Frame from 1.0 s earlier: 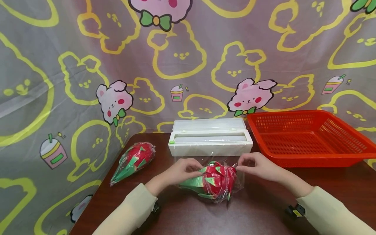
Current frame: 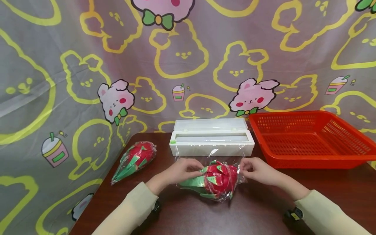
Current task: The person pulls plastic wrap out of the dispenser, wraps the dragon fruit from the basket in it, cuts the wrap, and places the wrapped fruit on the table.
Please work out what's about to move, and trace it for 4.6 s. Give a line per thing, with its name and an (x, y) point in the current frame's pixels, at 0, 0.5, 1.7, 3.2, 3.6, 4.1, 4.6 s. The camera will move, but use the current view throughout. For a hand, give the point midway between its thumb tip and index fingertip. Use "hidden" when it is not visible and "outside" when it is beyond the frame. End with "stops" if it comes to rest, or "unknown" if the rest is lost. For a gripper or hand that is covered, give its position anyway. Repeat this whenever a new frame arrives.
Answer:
left hand: (203, 174) (204, 174) (204, 174) (211, 186) (209, 176) (208, 176) (207, 172)
right hand: (240, 174) (239, 174) (231, 168) (230, 188) (229, 189) (229, 183) (231, 173)

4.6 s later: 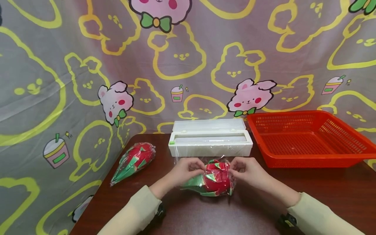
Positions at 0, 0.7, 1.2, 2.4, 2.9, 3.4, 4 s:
red and green dragon fruit: (212, 179) (212, 179) (213, 180) (211, 174) (211, 170) (212, 168) (212, 164)
clear plastic wrap sheet: (211, 169) (211, 169) (212, 170) (211, 166) (211, 165) (212, 162) (213, 161)
left hand: (206, 172) (206, 171) (209, 172) (204, 163) (199, 171) (202, 169) (204, 163)
right hand: (229, 173) (227, 170) (226, 172) (222, 173) (223, 170) (222, 166) (222, 161)

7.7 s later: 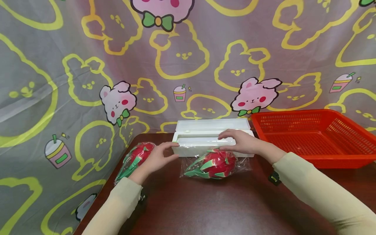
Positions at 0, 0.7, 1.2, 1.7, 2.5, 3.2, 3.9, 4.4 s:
left hand: (179, 152) (177, 143) stops
right hand: (219, 145) (204, 138) (193, 139) (186, 140) (177, 142) stops

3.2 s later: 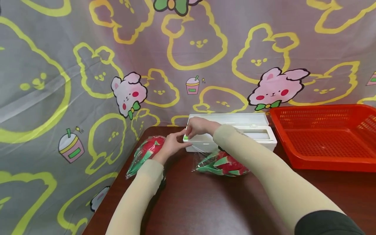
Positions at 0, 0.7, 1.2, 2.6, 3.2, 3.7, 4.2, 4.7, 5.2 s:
small green slide cutter: (186, 138) (187, 138) (189, 137) (200, 138) (209, 139) (218, 138) (224, 139) (232, 139) (245, 140)
right hand: (188, 139) (189, 138) (190, 137) (201, 140) (211, 140) (220, 140) (226, 141) (234, 141) (247, 141)

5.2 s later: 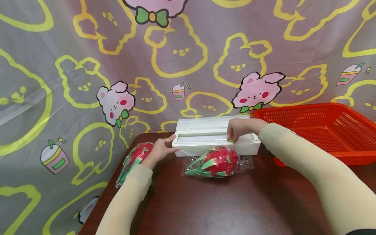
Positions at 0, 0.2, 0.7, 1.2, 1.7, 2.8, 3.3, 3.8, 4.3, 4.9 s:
small green slide cutter: (231, 141) (233, 140) (235, 140) (238, 141) (241, 140) (254, 140) hidden hidden hidden hidden
left hand: (177, 141) (177, 141) (177, 141) (177, 141) (177, 141) (178, 142) (177, 143) (184, 148) (185, 149) (185, 151)
right hand: (232, 142) (234, 142) (236, 142) (238, 143) (242, 142) (255, 141) (251, 139) (248, 143) stops

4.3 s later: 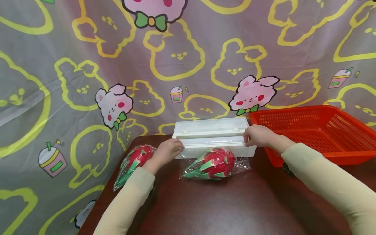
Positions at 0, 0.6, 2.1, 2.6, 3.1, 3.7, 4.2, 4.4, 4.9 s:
clear plastic wrap sheet: (214, 161) (215, 161) (215, 163) (214, 164) (214, 164) (214, 167) stops
left hand: (183, 151) (183, 153) (202, 154) (207, 157) (212, 161) (214, 165) (194, 169) (190, 174) (189, 169)
right hand: (245, 146) (244, 145) (227, 149) (222, 155) (223, 157) (223, 164) (223, 164) (223, 164) (226, 164)

